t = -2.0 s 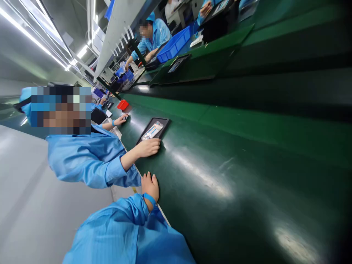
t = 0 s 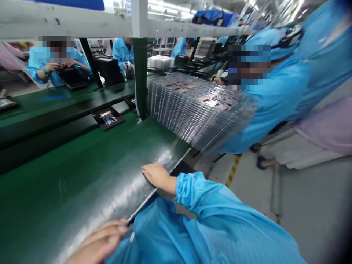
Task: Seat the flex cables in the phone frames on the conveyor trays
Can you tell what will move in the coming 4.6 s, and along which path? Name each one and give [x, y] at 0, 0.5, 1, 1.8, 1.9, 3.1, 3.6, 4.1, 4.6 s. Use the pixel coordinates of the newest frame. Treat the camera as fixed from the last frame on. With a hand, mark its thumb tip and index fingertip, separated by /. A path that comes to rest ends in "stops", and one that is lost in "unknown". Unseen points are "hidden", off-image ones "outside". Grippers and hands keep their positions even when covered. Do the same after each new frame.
black tray with phone frame and white tag: [108, 117] [108, 117] [108, 117] [108, 117] [108, 117] [94, 151] [103, 182] [95, 192] [95, 192]
white pointed pick tool: hidden hidden hidden hidden hidden hidden [124, 171] [109, 187] [104, 195]
right hand: [141, 172]/[139, 170] [152, 176]/[151, 176] [150, 177]/[147, 179] [146, 177]/[144, 176] [146, 176]/[144, 175] [100, 178]/[107, 175] [120, 172]/[122, 170] [103, 190]/[102, 186] [97, 199]/[101, 202]

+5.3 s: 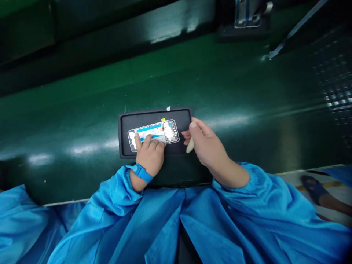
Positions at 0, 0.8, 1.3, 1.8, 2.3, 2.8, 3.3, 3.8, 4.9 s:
white pointed pick tool: [190, 145] [183, 139] [183, 138] [180, 139] [181, 138] [182, 137] [180, 137] [178, 138] [179, 133]
right hand: [189, 124]/[187, 120] [193, 133]/[189, 124] [191, 135]/[189, 125] [186, 136]/[183, 129] [170, 136]/[167, 139] [192, 128]/[188, 122] [187, 130]/[184, 125] [185, 131]/[183, 125] [188, 120]/[179, 122]

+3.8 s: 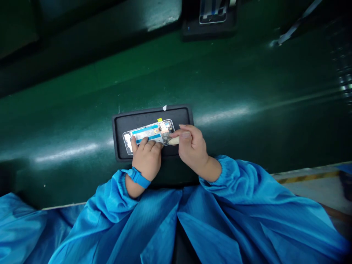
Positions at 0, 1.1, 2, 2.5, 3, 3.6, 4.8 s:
white pointed pick tool: [174, 141] [176, 136] [173, 126] [167, 126] [163, 126] [167, 122] [196, 123]
left hand: [160, 147]/[162, 145] [160, 147]/[161, 146] [157, 134]/[156, 132] [157, 132]/[158, 129] [157, 133]/[159, 129] [152, 131]/[155, 129] [114, 144]/[117, 144]
right hand: [182, 134]/[179, 127] [185, 122]/[176, 123] [183, 110]/[177, 109] [174, 118]/[172, 111] [168, 119]/[163, 114] [176, 105]/[172, 105] [197, 103]/[197, 106]

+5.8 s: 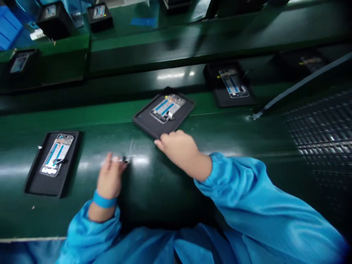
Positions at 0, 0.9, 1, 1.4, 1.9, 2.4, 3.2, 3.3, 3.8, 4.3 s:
black tray with phone frame: [164, 114] [152, 167] [149, 165] [148, 165] [147, 167] [144, 166] stops
white pointed pick tool: hidden hidden hidden hidden hidden [181, 181] [173, 163] [171, 165] [167, 167] [167, 166]
left hand: [115, 159]/[111, 153] [124, 186]/[120, 170] [118, 183]/[113, 172] [136, 194]/[143, 186] [113, 181]/[110, 166] [155, 175]/[157, 170] [157, 173]/[158, 170] stops
right hand: [157, 144]/[164, 145] [159, 211]/[157, 208] [160, 207]/[157, 204] [161, 195]/[162, 194] [158, 180]/[163, 185] [155, 167]/[160, 175] [180, 151]/[176, 145] [179, 156]/[176, 149] [173, 161]/[170, 154] [173, 160]/[169, 156]

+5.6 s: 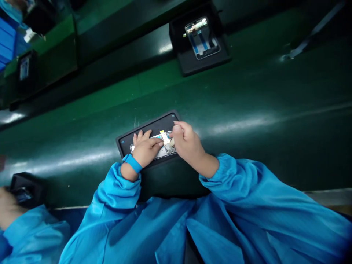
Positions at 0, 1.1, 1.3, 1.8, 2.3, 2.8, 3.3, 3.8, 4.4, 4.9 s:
black tray with phone frame: [151, 139] [151, 139] [151, 139] [151, 139] [155, 141] [96, 136] [71, 144] stops
black tray with phone frame: [200, 40] [200, 40] [200, 40] [200, 40] [200, 40] [200, 40] [163, 52] [158, 137] [154, 138] [154, 138]
white pointed pick tool: [172, 142] [164, 138] [165, 137] [166, 136] [189, 129] [211, 83] hidden hidden hidden hidden
left hand: [159, 143]/[161, 142] [161, 144]/[162, 140] [160, 146]/[162, 140] [159, 142]/[158, 143] [145, 161]/[141, 152] [102, 158]/[101, 159] [122, 138]/[118, 135] [130, 145]/[127, 139] [171, 155]/[170, 146] [169, 147]/[168, 143]
right hand: [175, 126]/[172, 123] [170, 130]/[167, 124] [152, 136]/[153, 134] [173, 120]/[169, 120] [188, 105]/[185, 108] [204, 82]/[205, 79] [176, 82]/[181, 81] [183, 151]/[181, 145] [181, 145]/[178, 145] [179, 143]/[177, 144]

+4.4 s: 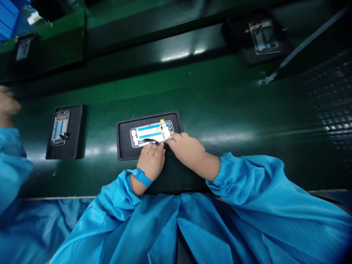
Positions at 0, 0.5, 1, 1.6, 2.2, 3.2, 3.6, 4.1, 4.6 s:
white pointed pick tool: hidden hidden hidden [178, 137] [170, 140] [175, 132] [174, 132] [168, 128] hidden
left hand: [163, 151]/[163, 144] [162, 144]/[162, 142] [163, 145]/[164, 143] [162, 145]/[164, 143] [164, 145]/[165, 144] [162, 134]/[161, 132] [159, 135]/[158, 136] [161, 136]/[162, 133] [157, 137]/[161, 132]
right hand: [173, 144]/[171, 144] [172, 141]/[170, 143] [170, 131]/[167, 133] [186, 131]/[183, 126] [171, 135]/[167, 136] [183, 119]/[179, 118] [180, 118]/[178, 117] [174, 122]/[174, 116] [150, 130]/[152, 129]

